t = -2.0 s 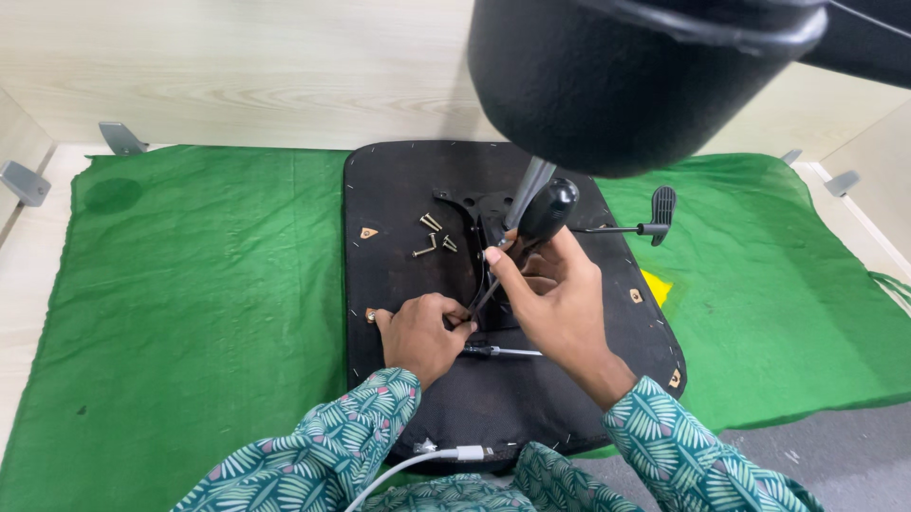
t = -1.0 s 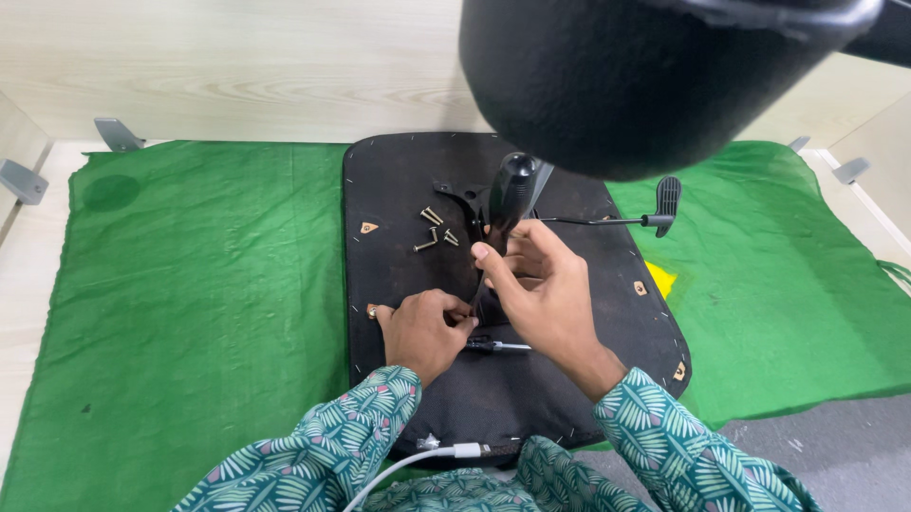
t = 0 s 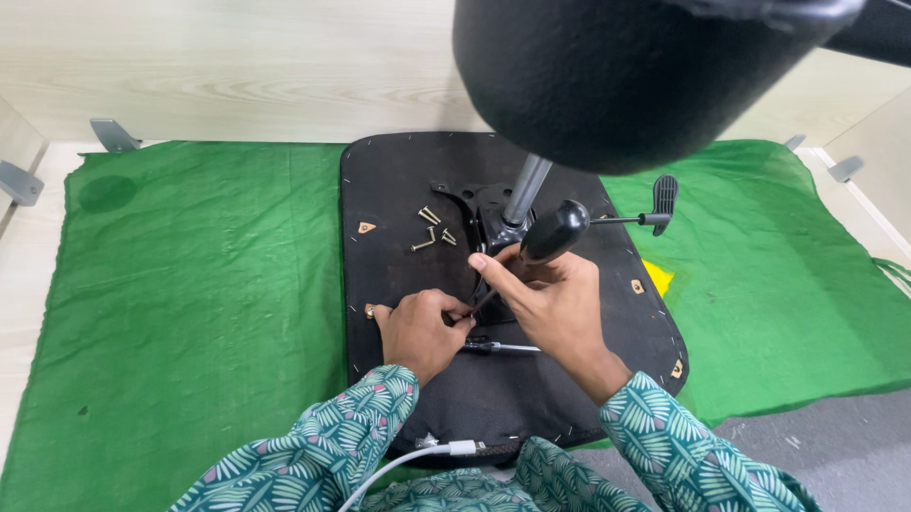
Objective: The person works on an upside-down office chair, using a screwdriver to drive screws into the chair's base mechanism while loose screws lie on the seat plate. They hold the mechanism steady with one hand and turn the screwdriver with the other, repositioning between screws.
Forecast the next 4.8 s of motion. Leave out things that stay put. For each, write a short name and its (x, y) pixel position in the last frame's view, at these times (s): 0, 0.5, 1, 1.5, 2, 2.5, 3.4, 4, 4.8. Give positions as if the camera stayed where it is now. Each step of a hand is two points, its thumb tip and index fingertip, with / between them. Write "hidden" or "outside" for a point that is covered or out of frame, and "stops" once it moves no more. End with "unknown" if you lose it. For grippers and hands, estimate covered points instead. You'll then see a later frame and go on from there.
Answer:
long black-handled screwdriver: (528, 256) (509, 235) (511, 240) (512, 240) (512, 240) (503, 235) (503, 235) (499, 232) (506, 236)
right hand: (481, 265)/(489, 268) (489, 256)/(486, 230) (478, 259)/(503, 242) (478, 260)/(498, 248) (490, 264)/(491, 232) (476, 256)/(508, 258) (473, 255)/(475, 239) (484, 256)/(475, 230) (493, 261)/(483, 233)

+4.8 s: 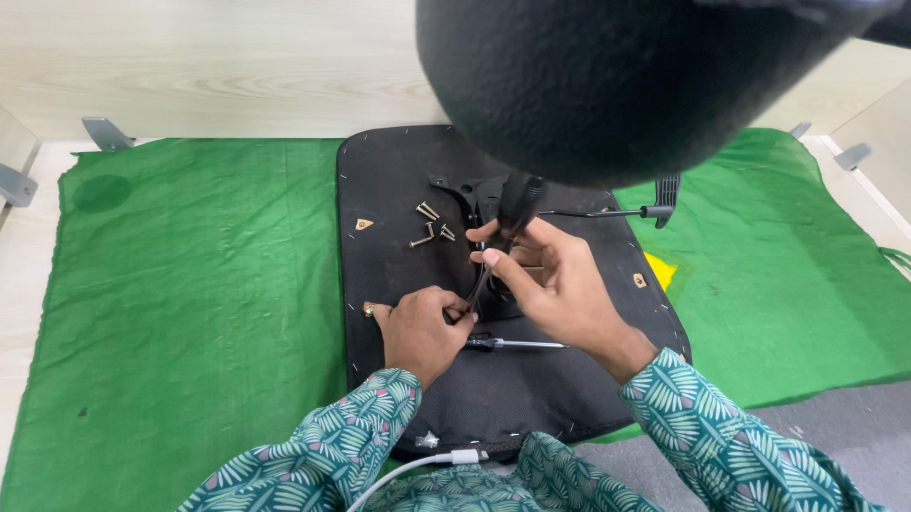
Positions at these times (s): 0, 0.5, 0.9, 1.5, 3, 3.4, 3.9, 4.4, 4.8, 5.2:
long black-handled screwdriver: (504, 233) (499, 231) (504, 238) (510, 240) (499, 307) (495, 329) (500, 322) (498, 333) stops
short black-handled screwdriver: (490, 343) (490, 343) (490, 343) (490, 343) (472, 352) (470, 387) (473, 359) (445, 336) (456, 299) (443, 326)
left hand: (472, 317)/(465, 319) (472, 317)/(465, 318) (472, 317)/(465, 317) (471, 320)/(466, 321) (453, 378)/(456, 346) (443, 402)/(439, 380) (446, 374)/(438, 352) (419, 348)/(403, 292) (338, 377)/(352, 353) (371, 432)/(372, 416)
right hand: (490, 259)/(480, 231) (483, 260)/(473, 229) (487, 267)/(485, 242) (489, 261)/(480, 232) (494, 330)/(488, 298) (489, 350)/(483, 324) (486, 338)/(485, 321) (461, 343)/(446, 314) (454, 317)/(439, 295) (433, 347)/(432, 319)

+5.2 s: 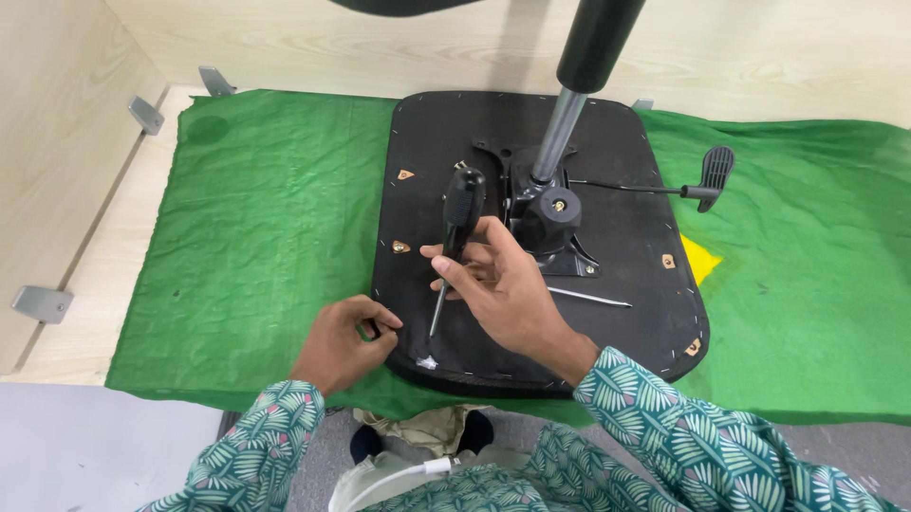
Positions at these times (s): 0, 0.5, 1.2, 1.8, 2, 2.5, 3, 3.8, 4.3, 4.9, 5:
short black-handled screwdriver: (454, 242) (391, 287) (352, 304) (350, 299) (351, 281) (376, 313) (393, 308) (388, 301) (372, 261) (362, 292) (360, 288)
left hand: (391, 338)/(395, 326) (382, 349)/(381, 337) (377, 349)/(372, 337) (371, 352)/(375, 340) (371, 348)/(371, 335) (366, 341)/(359, 337) (363, 348)/(367, 337) (364, 351)/(366, 338) (367, 356)/(365, 343) stops
right hand: (444, 262)/(450, 240) (373, 307)/(382, 271) (327, 327)/(355, 308) (324, 327)/(327, 302) (327, 303)/(340, 279) (365, 341)/(377, 336) (373, 339)/(396, 334) (366, 313)/(373, 325) (330, 259)/(357, 275) (319, 294)/(332, 316) (316, 293)/(332, 313)

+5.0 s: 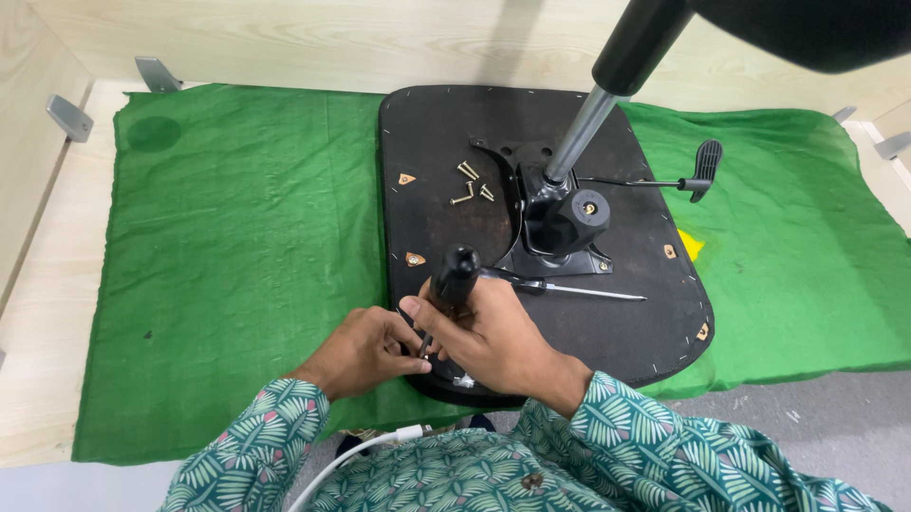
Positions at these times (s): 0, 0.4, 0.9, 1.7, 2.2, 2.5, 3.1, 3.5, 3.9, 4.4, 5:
short black-handled screwdriver: (448, 294) (441, 297) (432, 309) (440, 314) (440, 314) (451, 280) (445, 292) (444, 290) (426, 293) (424, 303) (442, 271)
right hand: (409, 306)/(421, 325) (419, 333)/(411, 326) (398, 344)/(429, 328) (442, 348)/(458, 347) (440, 350)/(457, 346) (431, 287)/(446, 299) (421, 309)/(422, 319) (427, 317)/(428, 315) (416, 333)/(416, 316) (404, 346)/(413, 313) (428, 298)/(419, 279)

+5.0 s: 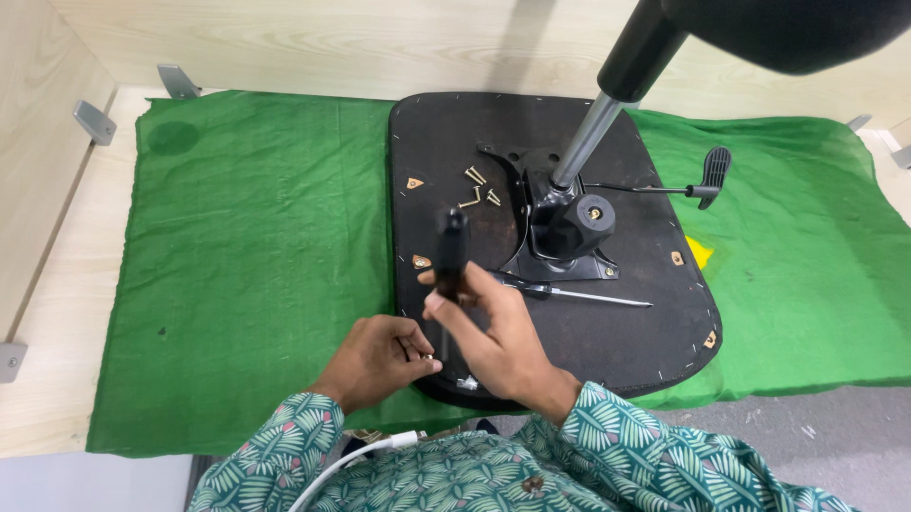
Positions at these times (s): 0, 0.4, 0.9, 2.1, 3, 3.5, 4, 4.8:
short black-handled screwdriver: (448, 276) (488, 237) (460, 204) (444, 215) (446, 200) (452, 196) (444, 188) (432, 230)
left hand: (437, 367)/(425, 359) (432, 330)/(418, 330) (418, 263)/(414, 256) stops
right hand: (435, 302)/(426, 283) (465, 253)/(470, 240) (439, 220)/(446, 199) (406, 230)/(435, 227) (407, 211)/(434, 201) (422, 214)/(445, 206) (427, 213)/(434, 192) (429, 252)/(434, 248)

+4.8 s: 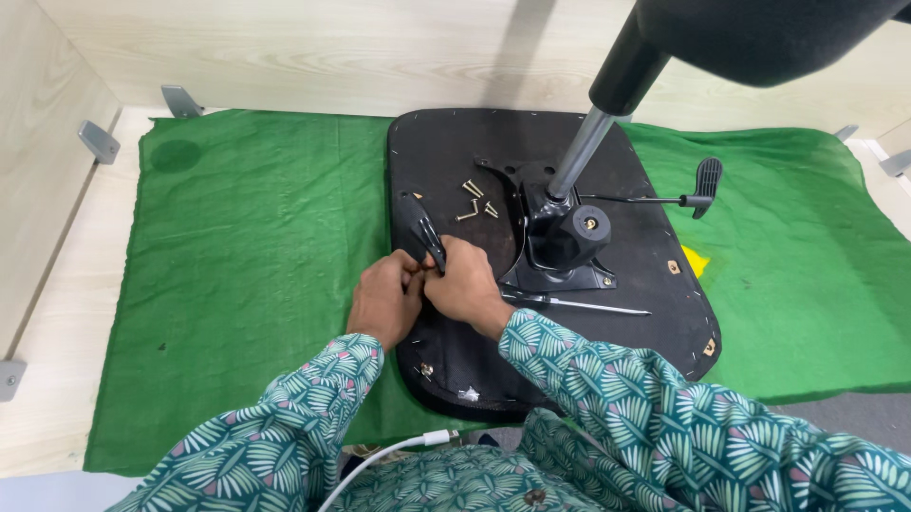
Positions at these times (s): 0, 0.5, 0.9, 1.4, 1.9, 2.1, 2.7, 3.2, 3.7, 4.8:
short black-handled screwdriver: (431, 247) (428, 253) (429, 249) (438, 195) (430, 206) (426, 212) (460, 187) (469, 198) (503, 302) (509, 323)
left hand: (420, 278)/(413, 274) (424, 277)/(406, 272) (416, 283)/(417, 268) (424, 279)/(414, 275) (424, 277)/(415, 275) (424, 277)/(415, 275) (425, 277)/(413, 266) (475, 295)/(460, 272) (477, 318)/(474, 297) (484, 309)/(477, 287)
right hand: (429, 269)/(434, 265) (437, 274)/(437, 272) (430, 274)/(437, 273) (420, 205)/(434, 202) (413, 224)/(428, 217) (408, 232)/(424, 221) (437, 200)/(450, 192) (455, 215)/(471, 194) (519, 323)/(510, 299) (523, 337)/(517, 313)

